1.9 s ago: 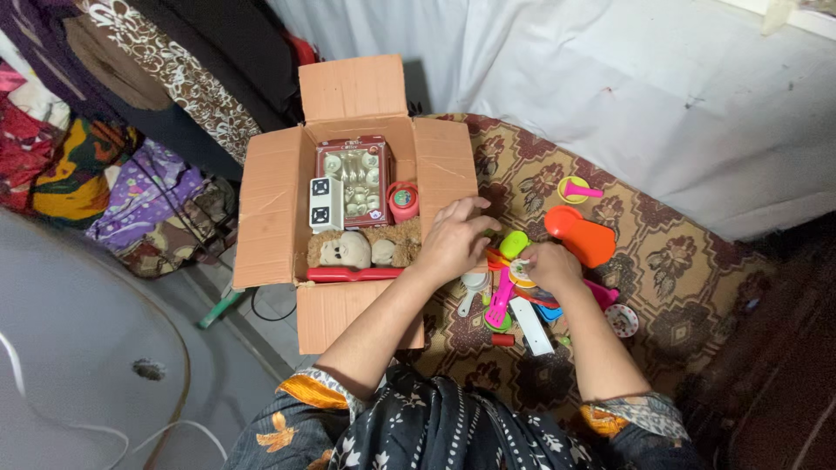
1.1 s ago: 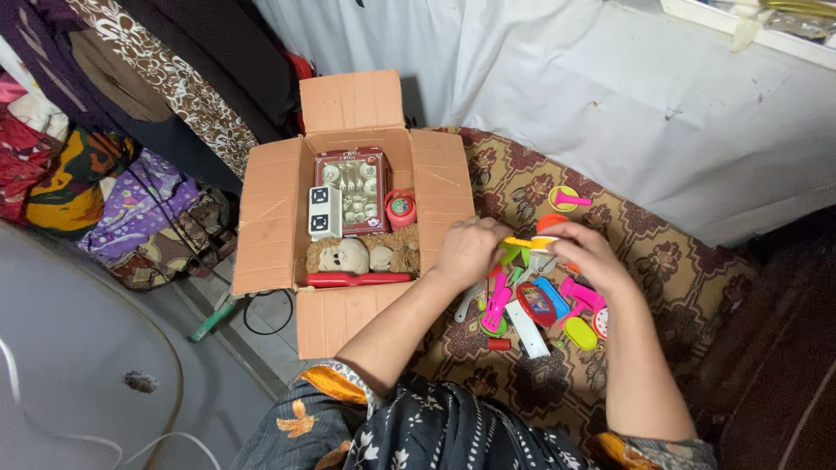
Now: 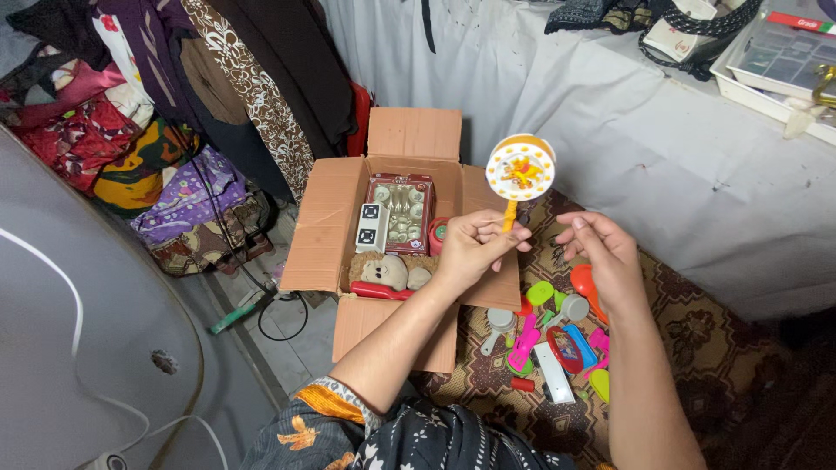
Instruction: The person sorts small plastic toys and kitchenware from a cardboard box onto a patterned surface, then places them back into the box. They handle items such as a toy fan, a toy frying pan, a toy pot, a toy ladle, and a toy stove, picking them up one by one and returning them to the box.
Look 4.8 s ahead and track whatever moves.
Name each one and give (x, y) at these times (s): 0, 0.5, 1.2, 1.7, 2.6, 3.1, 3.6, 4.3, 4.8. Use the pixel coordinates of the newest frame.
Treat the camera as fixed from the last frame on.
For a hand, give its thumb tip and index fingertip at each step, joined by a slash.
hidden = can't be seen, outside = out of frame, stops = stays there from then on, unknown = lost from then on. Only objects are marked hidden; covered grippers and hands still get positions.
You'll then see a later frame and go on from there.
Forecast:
yellow and white toy rattle drum: (520, 171) (499, 159) (444, 140) (384, 131) (393, 169) stops
left hand: (517, 231)/(522, 225) (495, 214)/(523, 232) (451, 226)/(452, 208) (345, 222)/(340, 211) (347, 240)/(346, 228) (346, 241)/(345, 229) (345, 239)/(344, 228) (456, 253)/(463, 212) (594, 290)/(620, 247)
right hand: (575, 224)/(561, 220) (550, 215)/(533, 207) (459, 182)/(454, 173) (410, 149)/(408, 140) (418, 173)/(417, 171) (416, 176)/(418, 179) (421, 174)/(420, 173) (481, 251)/(485, 247) (663, 304)/(666, 300)

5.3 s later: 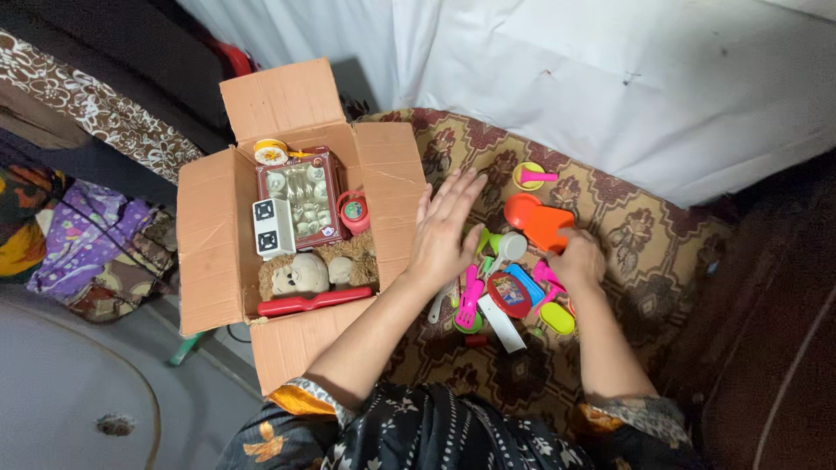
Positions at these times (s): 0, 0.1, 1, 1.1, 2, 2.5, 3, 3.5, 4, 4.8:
orange toy telephone base: (549, 227) (546, 227) (533, 218) (529, 230) (664, 432) (662, 464) (589, 433) (595, 426) stops
left hand: (477, 230)/(481, 178) (471, 228)/(473, 176) (490, 224)/(492, 180) (483, 235)/(483, 186) (606, 391)/(629, 356) (664, 435)/(687, 378) (656, 382)/(667, 344) (607, 316)/(615, 287) (518, 244)/(519, 220) (500, 213)/(498, 193)
right hand: (550, 252)/(560, 231) (543, 250)/(561, 217) (569, 229)/(555, 189) (564, 247)/(551, 204) (708, 424)/(715, 367) (672, 469)/(679, 453) (614, 433)/(614, 426) (631, 362)/(632, 347) (578, 313)/(583, 293) (553, 289)/(559, 277)

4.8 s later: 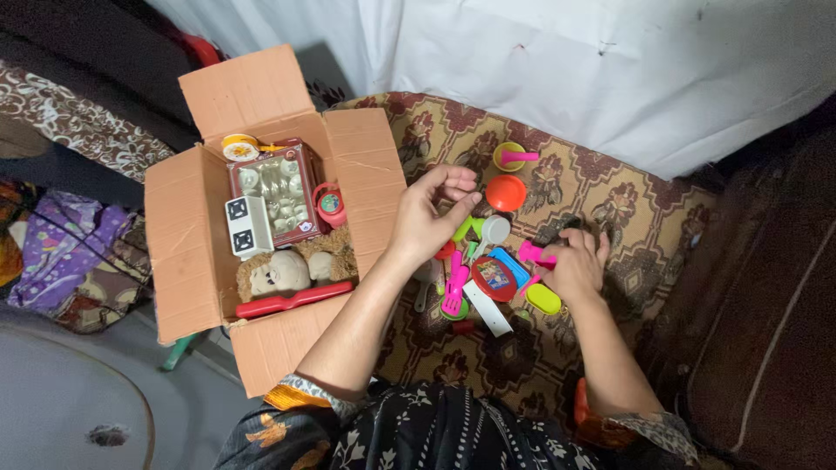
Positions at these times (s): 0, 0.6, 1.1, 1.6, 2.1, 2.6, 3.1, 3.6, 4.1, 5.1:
thin pink stem with round base: (533, 256) (535, 249) (532, 246) (499, 229) (469, 223) (465, 349) (461, 352) (457, 343) (445, 326) (334, 254)
lime green oval toy dish: (543, 298) (543, 298) (543, 298) (533, 285) (613, 231) (566, 277) (548, 287) (551, 291) (521, 307) (385, 244)
left hand: (474, 199)/(472, 179) (489, 223)/(499, 200) (528, 257)/(542, 226) (492, 235)/(502, 212) (476, 231)/(474, 218) (469, 331)/(462, 321) (465, 340)/(458, 331) (455, 339)/(451, 327) (450, 338)/(433, 323) (342, 275)/(316, 213)
right hand: (539, 272)/(544, 260) (547, 244)/(548, 241) (561, 233)/(547, 237) (534, 309)/(540, 274) (662, 251)/(594, 193) (616, 308)/(562, 204) (591, 317)/(546, 211) (555, 323)/(570, 222) (523, 335)/(538, 237) (376, 280)/(366, 202)

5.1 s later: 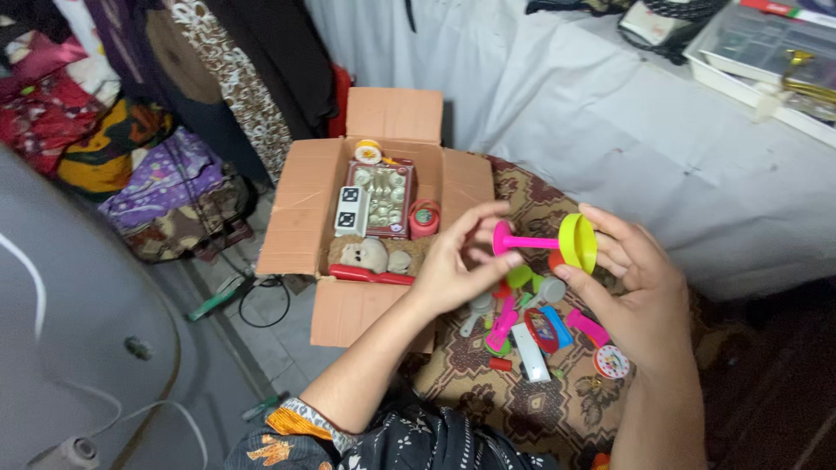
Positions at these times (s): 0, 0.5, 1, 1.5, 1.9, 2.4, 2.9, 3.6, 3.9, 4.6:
thin pink stem with round base: (522, 242) (421, 198) (418, 190) (427, 215) (429, 214) (420, 202) stops
lime green oval toy dish: (577, 244) (447, 183) (420, 169) (423, 195) (424, 194) (420, 184) stops
lime green toy duck: hidden hidden hidden hidden hidden hidden (547, 285) (547, 285) (540, 288) (574, 253)
left hand: (513, 261)/(506, 209) (385, 218)/(372, 184) (342, 221)/(341, 207) (339, 224)/(339, 214) (339, 225)/(339, 214) (378, 223)/(378, 212) (511, 263)/(519, 244) (543, 262)/(552, 241) (525, 261)/(533, 241) (560, 264)/(558, 227)
right hand: (560, 269)/(582, 207) (433, 195)/(433, 155) (416, 183)/(419, 157) (428, 187)/(424, 182) (430, 191)/(426, 180) (452, 190)/(458, 173) (567, 274)/(581, 250) (573, 293)/(574, 273) (531, 299)/(540, 276) (577, 267)/(586, 244)

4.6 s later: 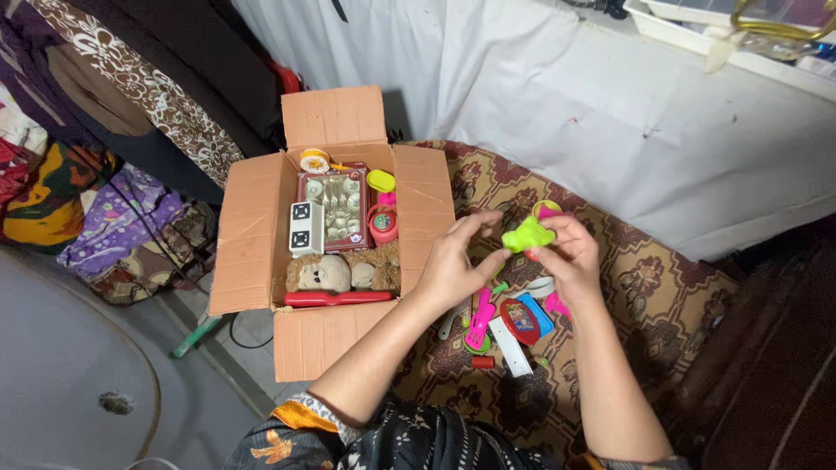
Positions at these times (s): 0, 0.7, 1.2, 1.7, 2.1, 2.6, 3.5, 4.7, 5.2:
lime green toy duck: (528, 236) (465, 258) (435, 238) (397, 222) (380, 213) (328, 201) (350, 169) (378, 186) (377, 184)
left hand: (506, 254)/(499, 215) (444, 261)/(450, 237) (409, 257)/(406, 205) (385, 245)/(382, 202) (368, 236)/(366, 209) (323, 218)/(317, 194) (254, 224)/(244, 205) (267, 237)/(264, 225) (264, 237)/(260, 225)
right hand: (534, 250)/(540, 224) (504, 282)/(484, 233) (443, 265)/(450, 231) (404, 249)/(405, 200) (388, 233)/(387, 197) (343, 222)/(332, 185) (350, 164)/(341, 150) (382, 182)/(376, 176) (377, 184)/(376, 175)

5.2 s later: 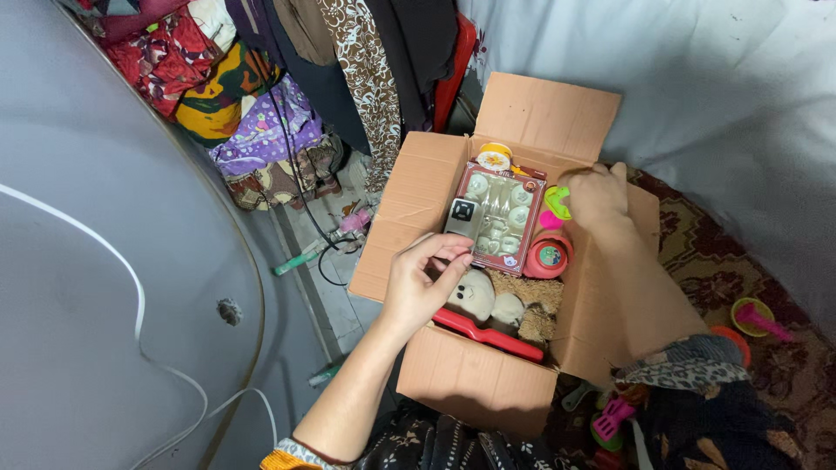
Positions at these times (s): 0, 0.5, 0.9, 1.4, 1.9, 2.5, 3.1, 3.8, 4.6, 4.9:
pink flared plastic tube: (763, 322) (763, 322) (763, 322) (763, 322) (763, 322) (806, 323) outside outside outside outside
left hand: (466, 259)/(469, 245) (467, 257)/(469, 244) (465, 259)/(467, 245) (550, 279)/(554, 260) (814, 414)/outside outside outside outside outside outside
right hand: (564, 202)/(564, 190) (566, 202)/(562, 189) (572, 196)/(561, 175) (661, 255)/(670, 222) outside (813, 349)/outside outside outside outside outside

